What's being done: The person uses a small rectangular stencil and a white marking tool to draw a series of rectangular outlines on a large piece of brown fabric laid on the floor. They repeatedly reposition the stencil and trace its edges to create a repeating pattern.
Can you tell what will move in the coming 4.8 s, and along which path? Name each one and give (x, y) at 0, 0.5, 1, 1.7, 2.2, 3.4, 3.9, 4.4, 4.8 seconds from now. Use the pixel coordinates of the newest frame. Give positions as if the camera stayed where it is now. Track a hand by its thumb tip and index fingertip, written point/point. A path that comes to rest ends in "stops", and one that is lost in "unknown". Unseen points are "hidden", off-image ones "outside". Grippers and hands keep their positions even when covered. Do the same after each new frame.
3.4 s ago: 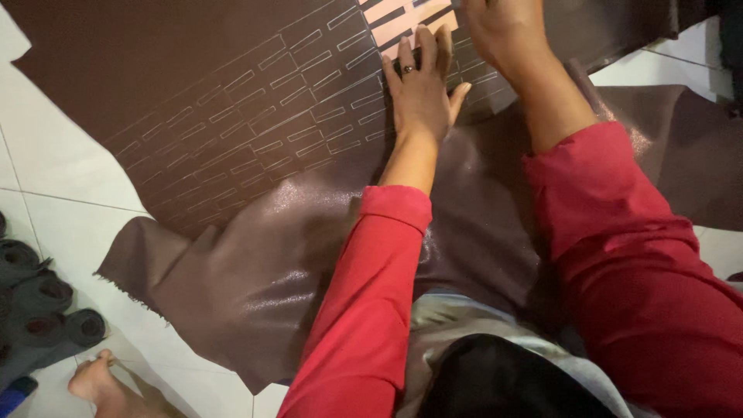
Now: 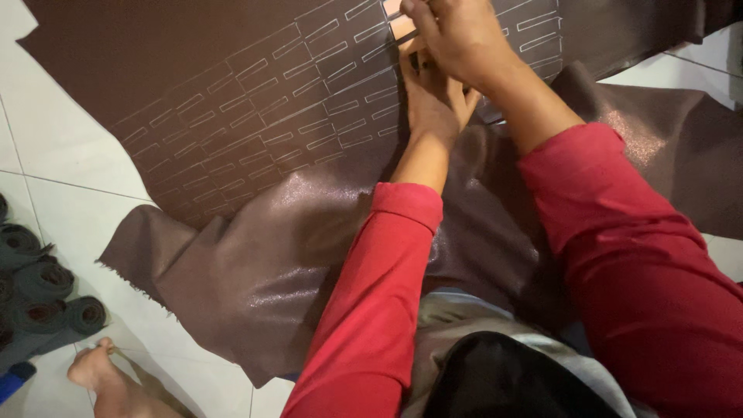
pink slotted stencil: (401, 20) (423, 11) (417, 11) (422, 12) (422, 14) (422, 15) (422, 17) (418, 18) (412, 21)
thin marking pen: hidden (500, 5) (448, 15) (478, 1) (467, 6) hidden hidden (452, 16) (435, 23)
left hand: (477, 86)/(460, 43) (478, 81)/(455, 17) (486, 93)/(450, 36) (486, 96)/(455, 24) (486, 96)/(453, 26) (486, 100)/(454, 26) (486, 99)/(454, 25) (487, 98)/(452, 30) (488, 102)/(458, 30)
right hand: (415, 6)/(424, 12) outside (464, 8)/(461, 5) outside outside unknown

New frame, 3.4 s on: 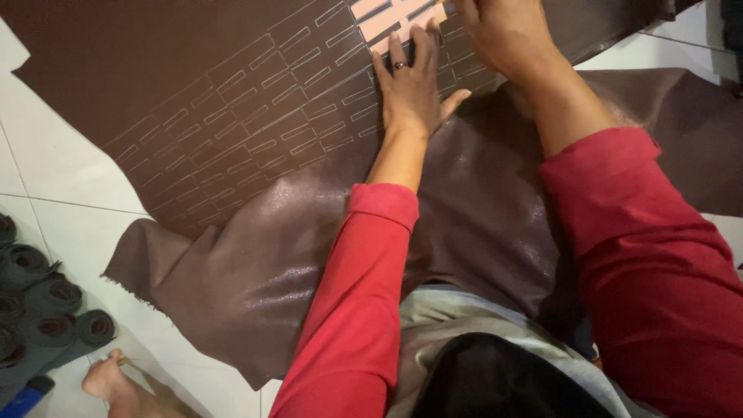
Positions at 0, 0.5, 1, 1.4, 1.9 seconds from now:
pink slotted stencil: (396, 14) (396, 16) (393, 18) (387, 20) (376, 26)
thin marking pen: hidden hidden (420, 12) (405, 21) (377, 40)
left hand: (467, 93)/(429, 22) (467, 92)/(428, 21) (468, 91)/(427, 26) (469, 94)/(433, 25) (464, 99)/(434, 48)

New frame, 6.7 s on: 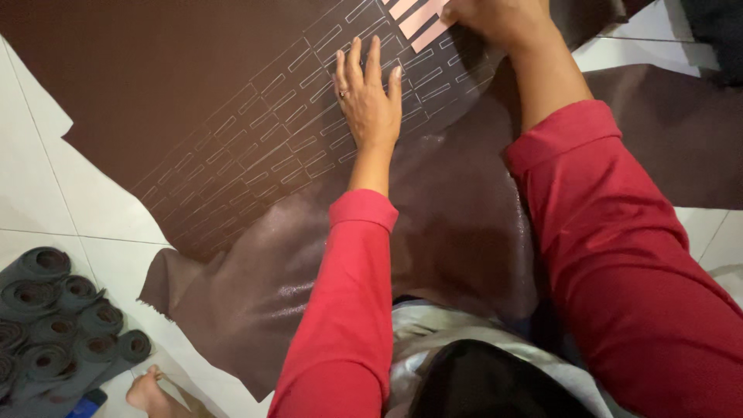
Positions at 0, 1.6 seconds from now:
left hand: (399, 67)/(375, 36) (389, 49)/(365, 11)
right hand: (448, 13)/(464, 4) (460, 8)/outside

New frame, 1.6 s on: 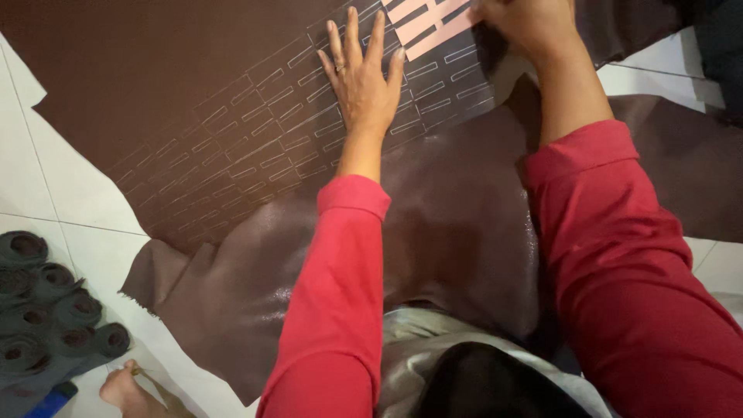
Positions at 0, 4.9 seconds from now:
pink slotted stencil: (428, 20) outside
left hand: (400, 55)/(379, 14) (434, 47)/(438, 3)
right hand: (473, 20)/(496, 1) outside

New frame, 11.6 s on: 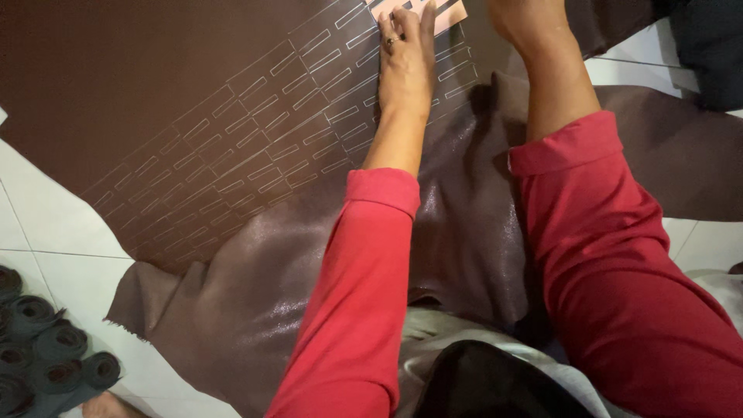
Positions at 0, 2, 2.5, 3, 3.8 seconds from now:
pink slotted stencil: (418, 9) (431, 23) (435, 24) (401, 29) (411, 22)
left hand: (411, 43)/outside (403, 37)/(405, 19) (404, 39)/(412, 19) (440, 77)/(436, 47) (470, 75)/(441, 28)

